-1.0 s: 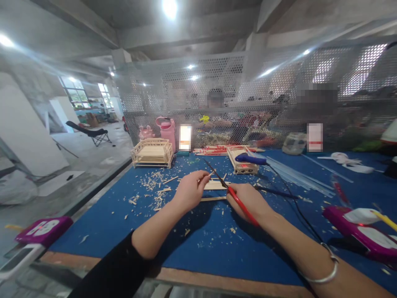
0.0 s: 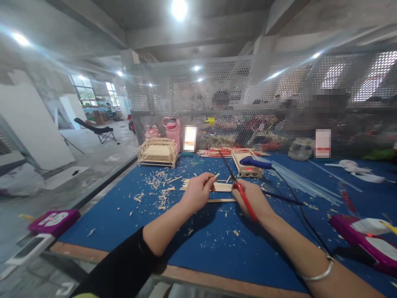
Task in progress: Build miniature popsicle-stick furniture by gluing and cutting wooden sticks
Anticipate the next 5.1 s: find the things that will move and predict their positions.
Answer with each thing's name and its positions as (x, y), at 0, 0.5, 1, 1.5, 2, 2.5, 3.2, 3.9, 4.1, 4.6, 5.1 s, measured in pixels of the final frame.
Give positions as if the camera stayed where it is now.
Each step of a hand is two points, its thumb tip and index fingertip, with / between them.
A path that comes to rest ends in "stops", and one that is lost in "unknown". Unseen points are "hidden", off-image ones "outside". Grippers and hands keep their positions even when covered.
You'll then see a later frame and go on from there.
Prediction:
scissors with red and yellow handles: (236, 183) (239, 182) (234, 183) (232, 184) (254, 172) (249, 175) (247, 179) (232, 186) stops
short wooden stick pieces: (215, 177) (211, 186) (222, 196) (220, 192) (219, 188) (217, 184) (220, 191) (211, 171) (211, 171) (214, 177) (214, 178)
left hand: (214, 177)/(216, 184) (219, 187)/(216, 190) (227, 199)/(222, 176) (228, 202)/(219, 174) (217, 177)/(212, 189) (230, 187)/(217, 194) (232, 192)/(226, 205) (214, 172)/(216, 173) (215, 173)/(218, 175) (216, 179)/(221, 181) (215, 181)/(220, 185)
right hand: (234, 189)/(234, 193) (231, 186)/(233, 190) (221, 195)/(224, 193) (219, 196)/(221, 191) (234, 180)/(237, 178) (230, 184)/(233, 182) (228, 186)/(231, 182) (222, 191)/(228, 197) (222, 194)/(227, 197) (222, 193)/(226, 195) (231, 199)/(233, 200)

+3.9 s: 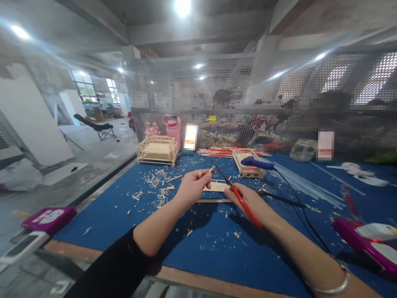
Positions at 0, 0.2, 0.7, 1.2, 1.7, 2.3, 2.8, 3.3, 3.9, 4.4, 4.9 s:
scissors with red and yellow handles: (233, 187) (231, 188) (231, 187) (232, 189) (238, 182) (243, 179) (236, 181) (259, 173) (253, 174) (253, 175) (250, 177)
short wooden stick pieces: (212, 171) (212, 171) (215, 177) (215, 178) (213, 172) (225, 191) (219, 199) (230, 188) (226, 188) (226, 188) (219, 180)
left hand: (215, 172)/(217, 173) (216, 173)/(219, 175) (217, 179)/(222, 181) (215, 181)/(220, 185) (216, 175)/(220, 178) (224, 189)/(220, 197) (215, 177)/(234, 204) (228, 182)/(226, 193) (229, 189)/(225, 198) (227, 187)/(226, 191) (228, 181)/(227, 186)
right hand: (222, 192)/(229, 198) (222, 195)/(228, 198) (223, 194)/(227, 196) (232, 200)/(233, 201) (232, 193)/(231, 193) (228, 189)/(230, 188) (221, 198)/(223, 192) (233, 181)/(238, 180) (229, 187)/(232, 183) (227, 186)/(234, 182) (226, 186)/(230, 185)

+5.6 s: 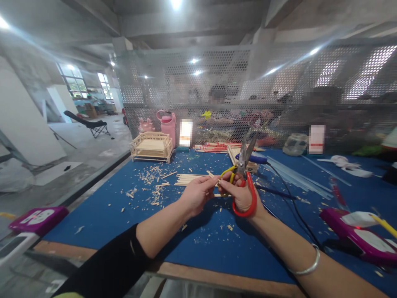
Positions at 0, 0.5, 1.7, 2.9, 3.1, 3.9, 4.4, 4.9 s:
scissors with red and yellow handles: (242, 171) (244, 169) (238, 173) (250, 168) (245, 167) (237, 176) (245, 172) (239, 172)
short wooden stick pieces: (213, 176) (214, 177) (215, 190) (223, 188) (222, 191) (218, 188) (213, 177) (214, 176)
left hand: (223, 177)/(220, 181) (222, 175)/(221, 181) (225, 197)/(218, 203) (224, 194)/(222, 200) (224, 195)/(221, 201) (223, 184)/(222, 191) (217, 173)/(217, 181) (222, 175)/(220, 182)
right hand: (219, 180)/(223, 179) (219, 182)/(223, 179) (218, 186)/(220, 181) (225, 179)/(231, 175) (222, 184)/(227, 179) (220, 186)/(220, 181) (220, 178)/(224, 179) (216, 181)/(222, 182)

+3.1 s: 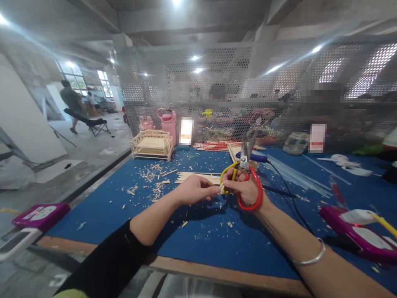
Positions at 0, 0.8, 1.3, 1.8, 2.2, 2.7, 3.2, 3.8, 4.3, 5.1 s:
scissors with red and yellow handles: (244, 165) (236, 174) (244, 170) (237, 169) (233, 174) (223, 182) (231, 172) (222, 183) stops
short wooden stick pieces: (222, 189) (218, 186) (213, 175) (214, 174) (216, 184) (214, 181) (213, 178) (210, 173) stops
left hand: (224, 193)/(221, 198) (222, 181)/(221, 188) (217, 171)/(217, 179) (222, 173)/(220, 180) (215, 176)/(218, 179) (215, 195)/(209, 206) (217, 180)/(212, 190) (213, 176)/(211, 183) (208, 181)/(211, 186) (211, 179)/(210, 190)
right hand: (222, 182)/(227, 177) (220, 184)/(220, 178) (220, 176)/(224, 177) (216, 178)/(222, 180) (217, 189)/(223, 186) (218, 195)/(223, 194) (219, 180)/(224, 184) (217, 190)/(220, 191) (217, 193)/(221, 190) (230, 199)/(221, 192)

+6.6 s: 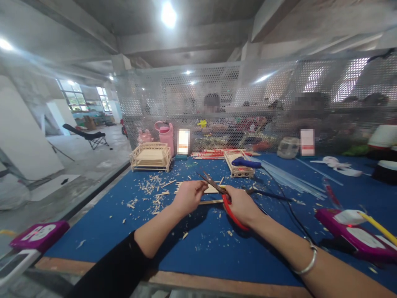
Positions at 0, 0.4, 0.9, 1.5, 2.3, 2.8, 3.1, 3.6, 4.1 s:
dark blue-handled cutting pliers: (269, 195) (269, 195) (265, 190) (260, 184) (239, 169) (224, 184) (224, 187) (225, 189) (221, 188)
short wooden stick pieces: (205, 180) (205, 182) (197, 178) (208, 183) (217, 182) (205, 176) (207, 180) (208, 182) (205, 182)
left hand: (206, 187)/(208, 193) (204, 184)/(201, 195) (196, 180)/(195, 191) (210, 185)/(210, 194) (220, 186)/(219, 195) (207, 179)/(208, 188) (208, 181)/(205, 195) (211, 184)/(206, 199) (207, 183)/(200, 196)
right hand: (227, 201)/(224, 200) (227, 199)/(224, 200) (226, 184)/(234, 189) (261, 185)/(262, 194) (236, 200)/(218, 175) (235, 201)/(220, 183) (235, 203)/(219, 185) (234, 203)/(218, 186) (225, 197)/(217, 188)

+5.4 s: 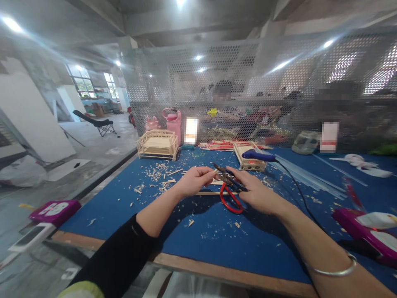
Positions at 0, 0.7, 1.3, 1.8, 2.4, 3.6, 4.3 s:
dark blue-handled cutting pliers: (230, 176) (231, 177) (232, 177) (232, 174) (229, 175) (234, 171) (261, 177)
short wooden stick pieces: (216, 171) (216, 173) (216, 170) (214, 168) (212, 167) (211, 166) (207, 167)
left hand: (217, 172)/(217, 182) (217, 174)/(214, 184) (218, 172)/(216, 183) (218, 169)/(216, 178) (213, 169)/(213, 180) (217, 166)/(216, 170) (210, 169)/(213, 170)
right hand: (235, 191)/(224, 169) (238, 189)/(225, 169) (237, 186)/(226, 177) (239, 188)/(225, 170) (236, 187)/(225, 171) (238, 183)/(228, 171) (252, 180)/(265, 173)

